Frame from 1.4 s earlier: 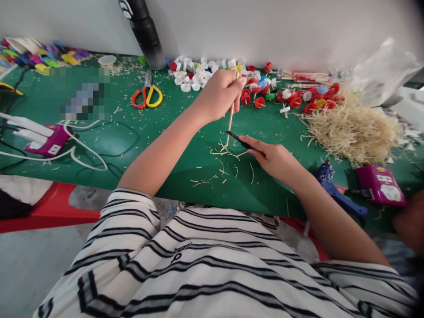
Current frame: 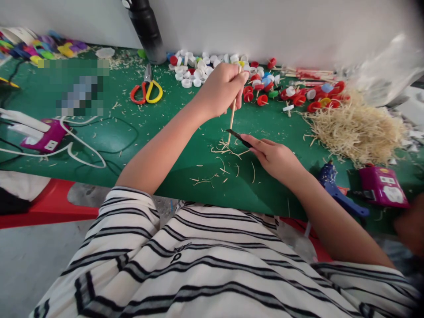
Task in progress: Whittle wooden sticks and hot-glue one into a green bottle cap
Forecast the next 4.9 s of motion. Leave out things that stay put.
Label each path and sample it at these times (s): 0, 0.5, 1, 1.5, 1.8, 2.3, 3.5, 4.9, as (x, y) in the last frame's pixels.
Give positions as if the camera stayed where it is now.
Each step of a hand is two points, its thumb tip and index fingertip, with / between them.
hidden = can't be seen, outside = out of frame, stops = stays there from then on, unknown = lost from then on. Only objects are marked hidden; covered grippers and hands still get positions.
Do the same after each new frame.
black craft knife: (245, 143) (244, 149) (245, 151) (245, 151) (244, 152) (251, 144) (251, 137) (251, 139)
left hand: (248, 73)/(239, 98) (246, 74)/(238, 98) (249, 73)/(238, 97) (249, 69)/(238, 99) (250, 68)/(237, 99) (258, 72)/(242, 101) (270, 74)/(236, 101) (261, 65)/(233, 95)
right hand: (253, 149)/(242, 134) (251, 154)/(238, 141) (252, 156)/(239, 143) (252, 157)/(239, 145) (253, 158)/(240, 146) (258, 150)/(245, 136) (257, 144)/(246, 127) (258, 149)/(247, 131)

